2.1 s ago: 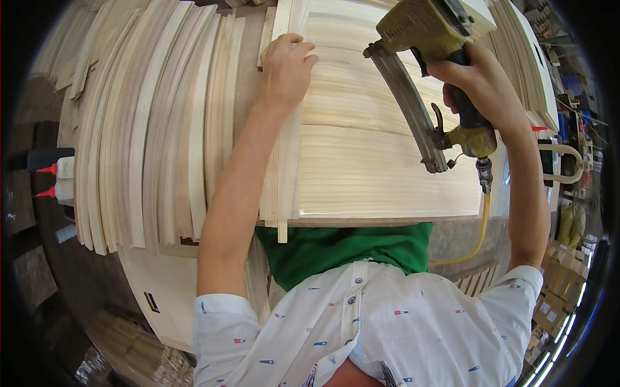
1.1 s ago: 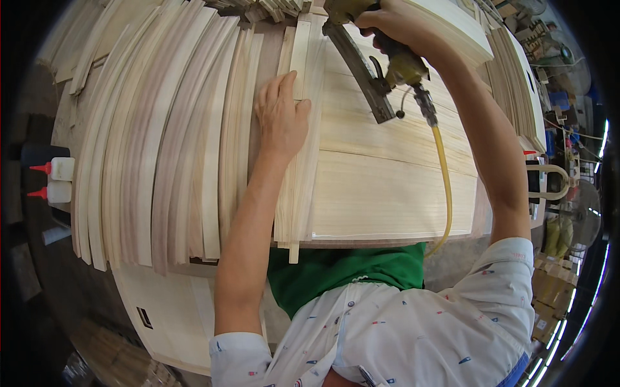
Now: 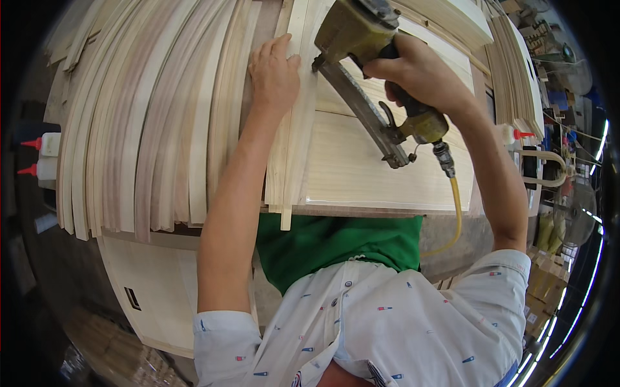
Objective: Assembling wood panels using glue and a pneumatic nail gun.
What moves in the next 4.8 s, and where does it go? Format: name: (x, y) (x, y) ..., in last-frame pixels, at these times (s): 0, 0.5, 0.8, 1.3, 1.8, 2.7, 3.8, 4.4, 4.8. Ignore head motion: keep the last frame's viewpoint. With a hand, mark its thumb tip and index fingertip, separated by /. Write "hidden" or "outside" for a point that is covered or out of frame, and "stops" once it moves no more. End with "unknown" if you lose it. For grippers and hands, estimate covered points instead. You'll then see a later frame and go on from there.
olive-yellow pneumatic nail gun: (378, 73) (383, 108) (376, 134) (411, 172) (486, 194) (499, 220) (477, 256) (488, 231) (489, 198)
strip of metal nails: hidden hidden hidden hidden hidden hidden (492, 164) (487, 181) (472, 167)
left hand: (296, 57)/(285, 36) (301, 57)/(286, 34) (302, 57)/(287, 33) (301, 57)/(282, 34) (312, 71)/(284, 35) (465, 235)/(463, 206) (490, 171)/(489, 161) (495, 181)/(491, 175) (476, 163)/(469, 158)
right hand: (371, 65)/(379, 69) (381, 118)/(386, 114) (378, 154)/(382, 139) (412, 197)/(415, 181) (495, 199)/(493, 198) (505, 231)/(498, 221) (478, 265)/(479, 254) (492, 236)/(488, 226) (493, 202)/(488, 191)

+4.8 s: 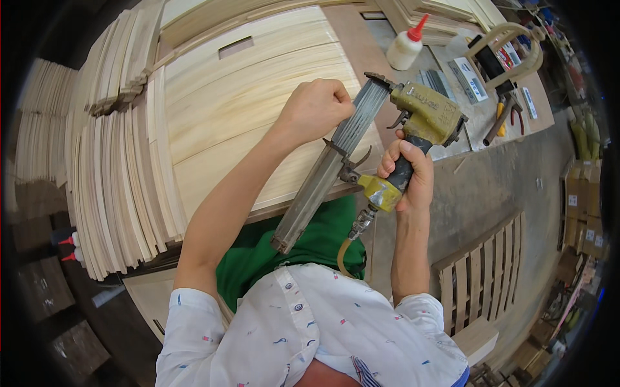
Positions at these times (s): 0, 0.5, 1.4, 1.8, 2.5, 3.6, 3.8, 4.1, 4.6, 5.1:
olive-yellow pneumatic nail gun: (402, 140) (370, 140) (357, 107) (272, 115) (248, 91) (240, 79) (259, 78) (263, 76) (227, 83) (165, 96)
strip of metal nails: (353, 116) (328, 119) hidden hidden hidden hidden hidden hidden hidden hidden
left hand: (350, 110)/(343, 110) (327, 114)/(314, 112) (256, 191)/(244, 166) (239, 253)/(228, 239) (193, 148)/(165, 133) (167, 112)/(155, 102) (167, 114)/(155, 104) (166, 115)/(155, 104) (174, 98)/(155, 90) (177, 94)/(158, 86)
right hand: (405, 143)/(400, 132) (371, 141)/(369, 129) (368, 99)/(353, 91) (336, 89)/(318, 83) (246, 110)/(260, 93) (240, 92)/(246, 85) (257, 90)/(265, 82) (260, 89)/(268, 78) (219, 87)/(235, 83) (157, 101)/(172, 94)

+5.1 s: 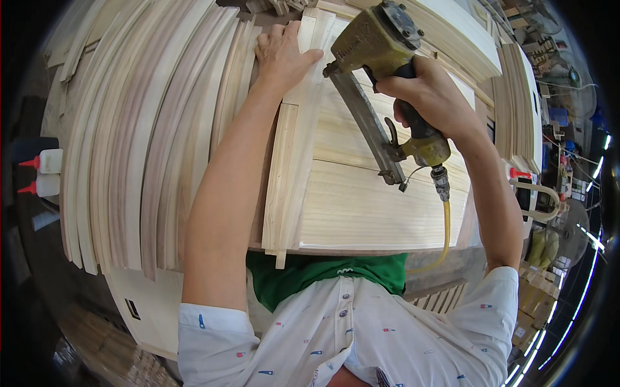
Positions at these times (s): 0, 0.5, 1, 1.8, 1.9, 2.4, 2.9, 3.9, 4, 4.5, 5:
olive-yellow pneumatic nail gun: (387, 87) (391, 111) (381, 128) (376, 162) (385, 167) (377, 195) (408, 223) (480, 234) (482, 234) (479, 229) (478, 227)
long pale wooden strip: hidden hidden hidden hidden hidden hidden hidden hidden hidden (123, 127) (141, 84)
left hand: (318, 55)/(295, 24) (315, 51)/(292, 23) (317, 50)/(296, 23) (317, 49)/(295, 22) (317, 49)/(295, 22) (318, 46)/(296, 21) (321, 46)/(299, 21) (301, 108)/(279, 74) (305, 107)/(283, 73) (134, 105)/(123, 87) (143, 103)/(136, 82)
right hand: (382, 87)/(388, 90) (390, 117)/(397, 117) (377, 135)/(385, 133) (375, 179)/(384, 169) (382, 189)/(391, 179) (375, 216)/(381, 200) (409, 255)/(411, 232) (491, 228)/(487, 230) (491, 226)/(488, 230) (490, 223)/(487, 227) (488, 222)/(485, 225)

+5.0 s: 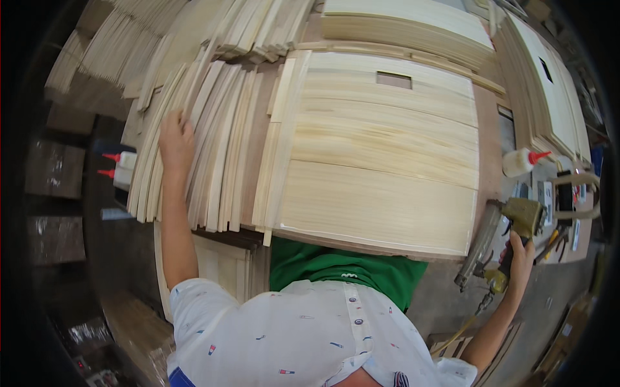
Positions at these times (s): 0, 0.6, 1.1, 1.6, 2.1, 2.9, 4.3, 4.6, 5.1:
olive-yellow pneumatic nail gun: (504, 240) (506, 247) (505, 249) (505, 249) (506, 239) (494, 100) (495, 93) (451, 68) (353, 49)
long pale wooden strip: (187, 111) (396, 80) (396, 68) (390, 65) (385, 67) (387, 69) (400, 64) (402, 65) (397, 64)
left hand: (188, 122)/(185, 110) (411, 87)/(417, 78) (406, 71)/(413, 63) (397, 66)/(402, 62) (444, 80)/(445, 74) (444, 80)/(440, 67) (341, 80)/(326, 58) stops
right hand: (515, 232)/(513, 237) (514, 239)/(513, 245) (514, 243)/(513, 247) (509, 244)/(509, 249) (509, 235)/(508, 239) (491, 84)/(493, 93) (490, 81)/(495, 90) (442, 58)/(450, 65) (338, 37)/(348, 41)

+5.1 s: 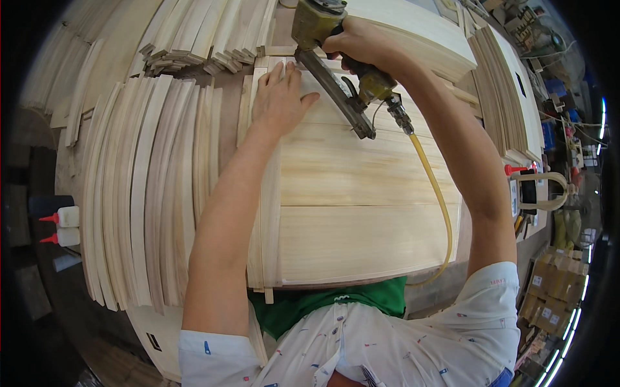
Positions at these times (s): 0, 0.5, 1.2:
olive-yellow pneumatic nail gun: (341, 63) (399, 74) (496, 188)
left hand: (314, 95)/(293, 68) (310, 95)/(292, 69) (302, 92)/(288, 69)
right hand: (325, 48)/(333, 52) (392, 61)/(396, 64) (496, 184)/(497, 187)

